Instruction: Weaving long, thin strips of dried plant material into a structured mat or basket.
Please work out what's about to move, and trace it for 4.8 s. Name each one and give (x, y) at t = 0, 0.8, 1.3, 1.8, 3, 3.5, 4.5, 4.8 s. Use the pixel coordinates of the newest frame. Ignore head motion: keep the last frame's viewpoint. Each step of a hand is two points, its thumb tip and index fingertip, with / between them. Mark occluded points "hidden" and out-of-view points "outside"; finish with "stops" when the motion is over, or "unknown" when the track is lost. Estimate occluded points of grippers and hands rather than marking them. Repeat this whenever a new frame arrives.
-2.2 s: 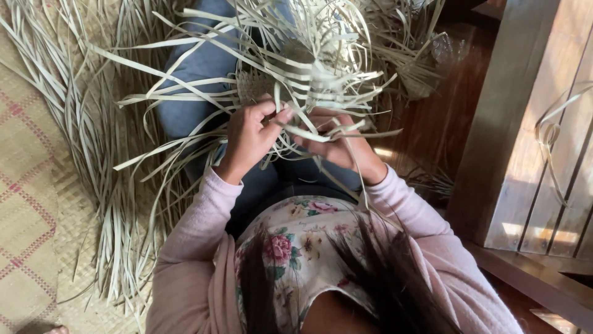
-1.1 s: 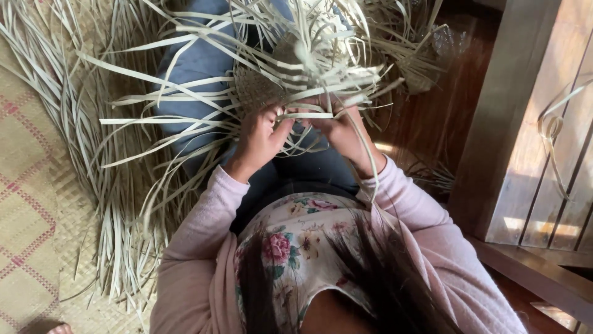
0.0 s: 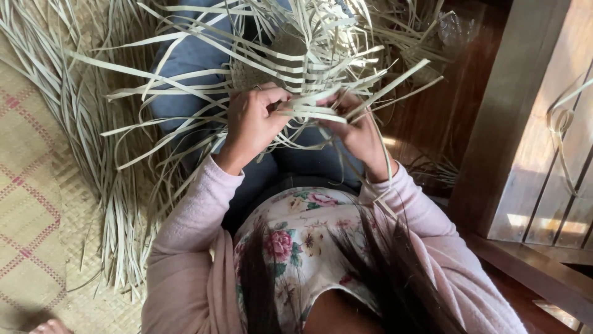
partly woven straw basket with loose strips: (285, 63) (287, 62) (282, 56) (297, 65) (290, 70) (264, 78) (257, 79) (264, 78)
left hand: (295, 104)/(291, 110) (297, 110)/(291, 118) (296, 98)/(290, 102) (311, 93)/(292, 101) (262, 106)/(266, 99) (180, 132)/(180, 125) (251, 116)/(249, 122) (262, 117)/(260, 121)
right hand: (316, 124)/(324, 126) (311, 111)/(314, 108) (512, 37)/(531, 18) (309, 129)/(305, 115) (261, 147)/(249, 132) (276, 118)/(274, 100) (273, 153)/(271, 152) (274, 137)/(272, 132)

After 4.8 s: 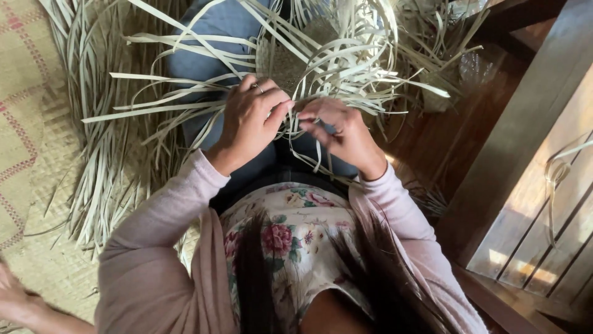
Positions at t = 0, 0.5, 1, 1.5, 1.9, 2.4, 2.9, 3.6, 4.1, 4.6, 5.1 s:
partly woven straw basket with loose strips: (304, 63) (311, 63) (312, 62) (317, 62) (317, 63) (318, 58) (318, 60) stops
left hand: (289, 102)/(286, 105) (295, 114)/(295, 120) (296, 111)/(300, 121) (307, 109)/(308, 116) (313, 115)/(309, 118) (314, 111)/(311, 121) (309, 108)/(303, 113) (315, 109)/(303, 119) (308, 106)/(309, 111) (316, 107)/(308, 113) (317, 117)/(303, 123)
right hand: (301, 124)/(299, 118) (303, 102)/(301, 99) (302, 130)/(301, 128) (315, 125)/(312, 132) (330, 109)/(323, 110) (315, 104)/(321, 97) (317, 129)/(323, 125) (325, 117)/(328, 106) (318, 145)/(321, 140) (325, 124)/(327, 124) (341, 121)/(344, 121)

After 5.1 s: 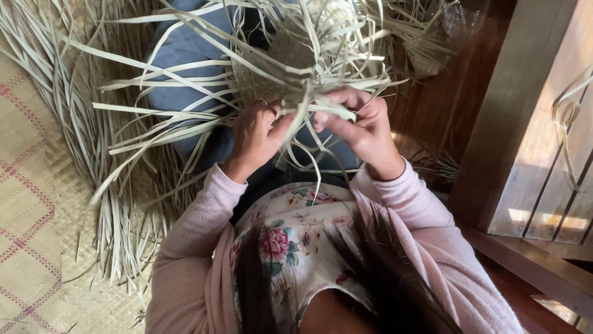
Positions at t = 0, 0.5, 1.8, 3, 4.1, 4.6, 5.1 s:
partly woven straw basket with loose strips: (283, 61) (285, 60) (295, 53) (295, 55) (296, 59) (293, 62) (280, 68)
left hand: (296, 115)/(283, 124) (294, 110)/(292, 116) (298, 103)/(290, 109) (304, 94)/(292, 89) (296, 66)/(289, 58) (297, 68)/(298, 67) unknown
right hand: (312, 118)/(315, 116) (302, 116)/(308, 107) (316, 96)/(314, 97) (348, 113)/(347, 114) outside (297, 125)/(295, 104) (277, 111)/(282, 89)

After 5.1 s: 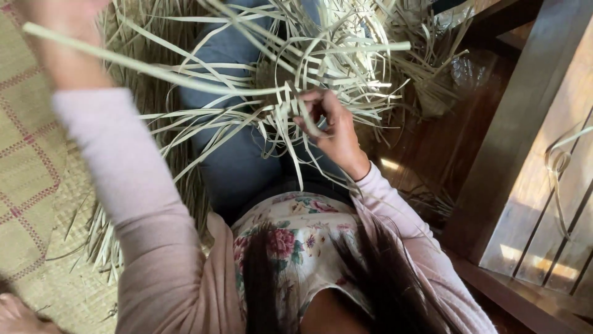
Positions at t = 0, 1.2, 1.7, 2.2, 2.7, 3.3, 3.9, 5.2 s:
partly woven straw basket with loose strips: (304, 79) (291, 78) (288, 74) (291, 74) (300, 76) (290, 80) (298, 83) (308, 79)
right hand: (294, 116)/(303, 97) (290, 123)/(295, 109) (284, 120)/(286, 113) (294, 119)/(294, 93) (303, 129)/(302, 117) (286, 114)/(284, 108) (293, 131)/(296, 132) (303, 116)/(304, 104)

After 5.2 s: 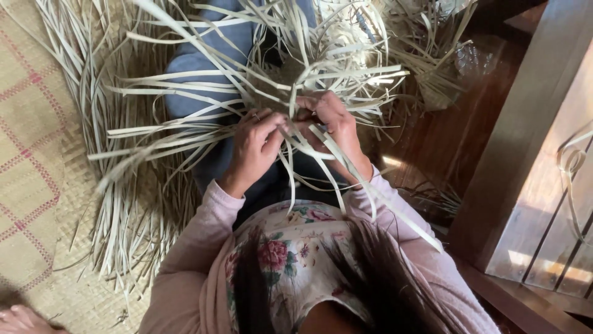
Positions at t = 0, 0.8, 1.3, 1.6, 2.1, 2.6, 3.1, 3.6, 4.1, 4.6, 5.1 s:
partly woven straw basket with loose strips: (296, 78) (291, 84) (290, 84) (288, 82) (284, 79) (282, 77) (275, 78) (279, 79) (280, 82) stops
left hand: (287, 126)/(287, 133) (291, 125)/(291, 126) (284, 117)/(286, 124) (298, 123)/(287, 131) (296, 111)/(299, 109) (296, 107)/(288, 121) (276, 115)/(276, 118) (279, 129)/(281, 117) (238, 123)/(245, 108) (252, 133)/(260, 121) (215, 134)/(220, 140)
right hand: (293, 118)/(293, 105) (300, 123)/(305, 105) (302, 126)/(299, 130) (295, 113)/(299, 106) (366, 60)/(353, 37) (295, 129)/(299, 129) (294, 121)/(295, 113) (286, 114)/(286, 112) (281, 116)/(282, 116) (277, 131)/(269, 133) (272, 144)/(268, 140)

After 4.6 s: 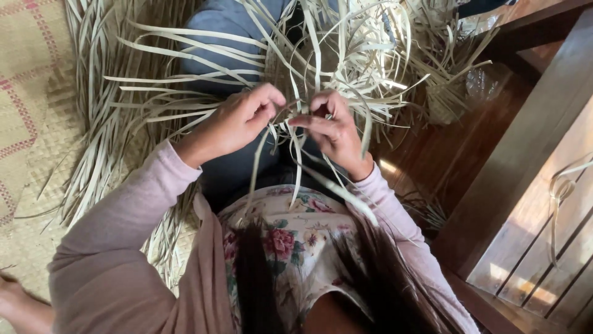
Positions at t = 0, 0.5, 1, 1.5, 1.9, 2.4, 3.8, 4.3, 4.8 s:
left hand: (269, 116)/(280, 104) (228, 110)/(231, 117) (228, 121)/(237, 126) (261, 99)/(270, 88) (285, 112)/(282, 101) (271, 114)/(268, 117) (294, 128)/(295, 127) (301, 123)/(299, 128) (300, 128)/(306, 124)
right hand: (299, 117)/(291, 118) (289, 130)/(286, 126) (285, 128)/(283, 128) (284, 130)/(281, 123) (284, 125)/(283, 126) (284, 130)/(281, 129) (300, 129)/(303, 128) (307, 126)/(302, 118) (315, 121)/(311, 102)

